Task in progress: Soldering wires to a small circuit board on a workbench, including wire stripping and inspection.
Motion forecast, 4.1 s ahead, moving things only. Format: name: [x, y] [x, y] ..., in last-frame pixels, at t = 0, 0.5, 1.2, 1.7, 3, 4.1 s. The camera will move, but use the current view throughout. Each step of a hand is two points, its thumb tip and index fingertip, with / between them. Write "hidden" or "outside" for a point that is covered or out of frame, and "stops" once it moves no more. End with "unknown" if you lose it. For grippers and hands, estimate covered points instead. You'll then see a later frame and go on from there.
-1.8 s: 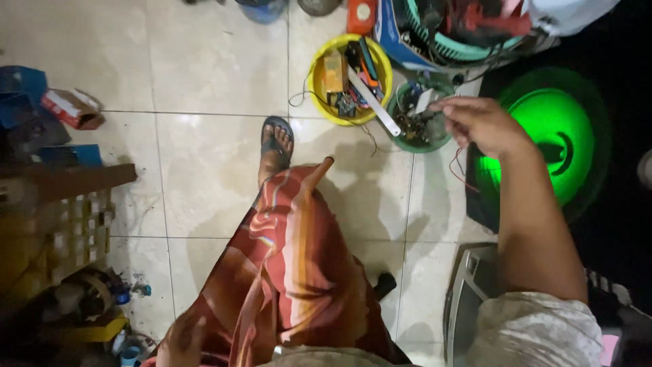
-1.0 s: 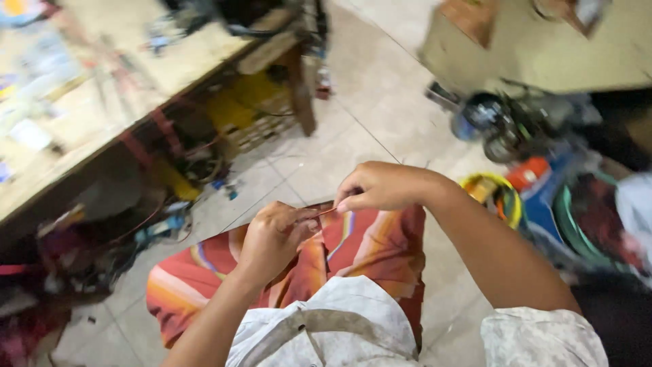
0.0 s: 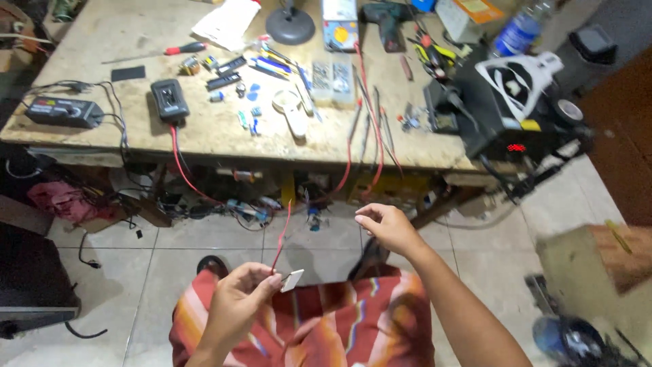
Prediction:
red and black wire pair: [281, 241] [146, 187] [118, 187] [172, 164] [312, 91] [334, 91]
small white square module: [292, 280] [211, 206] [167, 189] [217, 175] [329, 100] [333, 101]
yellow-handled wire stripper: [432, 53] [432, 53] [432, 53] [432, 53] [425, 34] [411, 121]
left hand: [278, 279]/[275, 279] [185, 210]/[177, 214] [151, 195]/[145, 201] [200, 182]/[190, 185] [324, 111]/[319, 112] [334, 103]/[332, 98]
right hand: [358, 217]/[356, 217] [317, 88]/[319, 88] [284, 98]/[294, 101] [293, 108]/[298, 109] [426, 44]/[427, 43] [413, 136]/[397, 123]

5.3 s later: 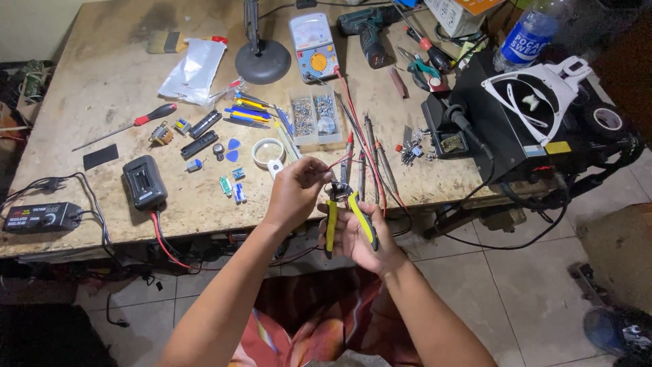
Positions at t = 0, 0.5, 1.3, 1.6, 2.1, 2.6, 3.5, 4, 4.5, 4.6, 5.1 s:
red and black wire pair: [334, 164] [331, 162] [326, 152] [330, 154] [323, 148] [247, 188] hidden hidden outside outside outside
small white square module: [328, 205] [325, 202] hidden hidden hidden [313, 198] [413, 285] outside outside outside hidden
yellow-handled wire stripper: [344, 207] [342, 202] [336, 210] [334, 200] [332, 200] [362, 172] stops
left hand: [333, 177]/[329, 171] [330, 174]/[326, 169] [325, 163]/[322, 159] [327, 165]/[324, 163] [320, 161]/[318, 159] [251, 205]/[245, 201] unknown
right hand: [360, 202]/[320, 210] [357, 197]/[328, 209] [355, 206]/[313, 219] [354, 198]/[315, 210] [344, 196]/[322, 209] [354, 190]/[376, 157] [372, 272]/[388, 250] outside outside outside outside/[556, 364]

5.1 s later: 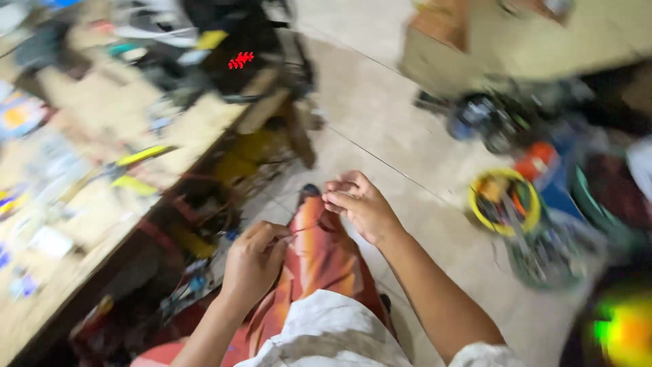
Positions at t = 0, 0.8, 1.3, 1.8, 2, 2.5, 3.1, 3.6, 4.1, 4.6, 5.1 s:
red and black wire pair: [304, 228] outside outside outside outside outside [8, 331] outside outside outside outside
left hand: [288, 239]/[289, 239] outside outside outside outside outside outside outside outside outside outside
right hand: [330, 197]/[339, 181] outside outside [70, 346]/[59, 344] [66, 311]/[61, 309] [57, 283]/[65, 280] [46, 300]/[49, 297] [17, 321]/[19, 317] [25, 311]/[33, 307] outside outside

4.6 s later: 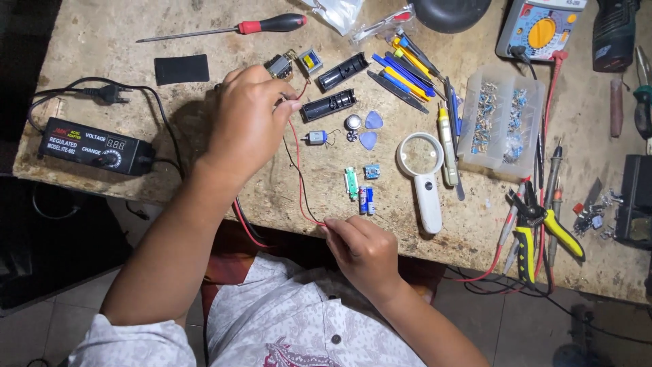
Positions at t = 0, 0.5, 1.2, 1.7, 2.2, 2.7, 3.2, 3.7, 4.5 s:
red and black wire pair: [298, 168] [278, 140] [283, 130] [285, 127] [184, 55] [263, 271] [310, 224] stops
yellow-handled wire stripper: [538, 224] [538, 224] [538, 224] [532, 228] [566, 227] [550, 257] [363, 242] [356, 237] [357, 242]
left hand: [297, 108]/[293, 96] [274, 106]/[269, 67] [302, 194]/[300, 198] [281, 161]/[287, 159] [175, 51]/[194, 40] [288, 214]/[303, 210] [327, 203]/[326, 203] [328, 203]/[328, 204] [326, 208]/[333, 202]
right hand: [323, 230]/[327, 226] [336, 223]/[339, 209] [492, 238]/[500, 231] [507, 250]/[523, 249] [536, 246]/[553, 246] [532, 285]/[543, 261] [375, 254]/[346, 258] [367, 249]/[341, 254] [363, 258]/[345, 262]

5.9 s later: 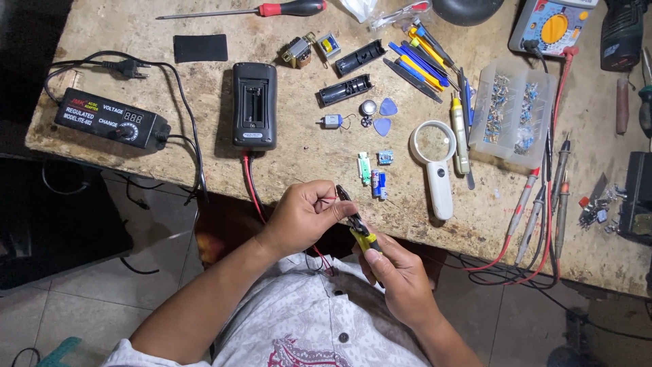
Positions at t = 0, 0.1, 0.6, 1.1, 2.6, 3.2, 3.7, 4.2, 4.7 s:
red and black wire pair: [316, 234] [315, 236] [318, 216] [318, 196] [327, 216] [302, 237] [310, 224] [481, 81] [421, 132]
yellow-handled wire stripper: [362, 232] [370, 228] [381, 223] [362, 222] [364, 226] [414, 215] [538, 206] [537, 211] [533, 208]
left hand: [354, 207]/[315, 213] [347, 199]/[307, 209] [320, 187]/[324, 193] [334, 181]/[333, 186] [345, 189]/[336, 199] [330, 177]/[292, 194] [327, 173]/[318, 183] [501, 94]/[510, 81] [425, 191]/[420, 186]
right hand: [370, 252]/[357, 229] [375, 249]/[364, 227] [386, 242]/[370, 237] [376, 236]/[351, 241] [368, 245]/[358, 220] [411, 238]/[411, 209] [511, 215]/[557, 199] [514, 228]/[543, 211] [447, 198]/[465, 185]

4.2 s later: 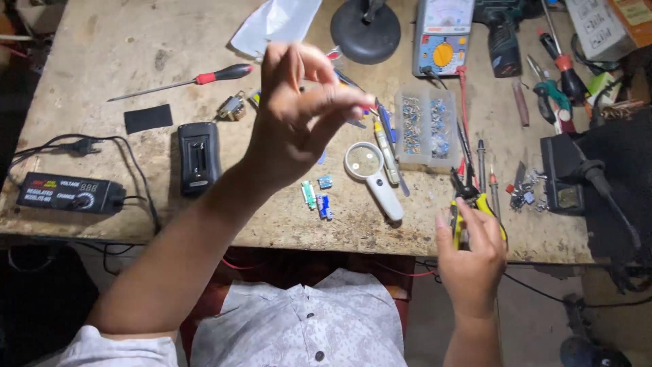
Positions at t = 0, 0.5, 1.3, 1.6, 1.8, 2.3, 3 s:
red and black wire pair: [351, 108] [351, 154] [346, 162] stops
white magnifying glass: [374, 179] [378, 175] [377, 162] stops
left hand: [351, 116]/[360, 105] [364, 204]/[359, 200] [308, 277]/[307, 272] [308, 266]/[300, 253] [300, 248]/[293, 239] [301, 240]/[298, 242] [299, 242]/[295, 239]
right hand: [443, 221]/[462, 202] [386, 207]/[398, 192] [577, 237]/[575, 231] [491, 252]/[488, 244] [359, 276]/[361, 258] [300, 279]/[295, 266] outside/[408, 361]

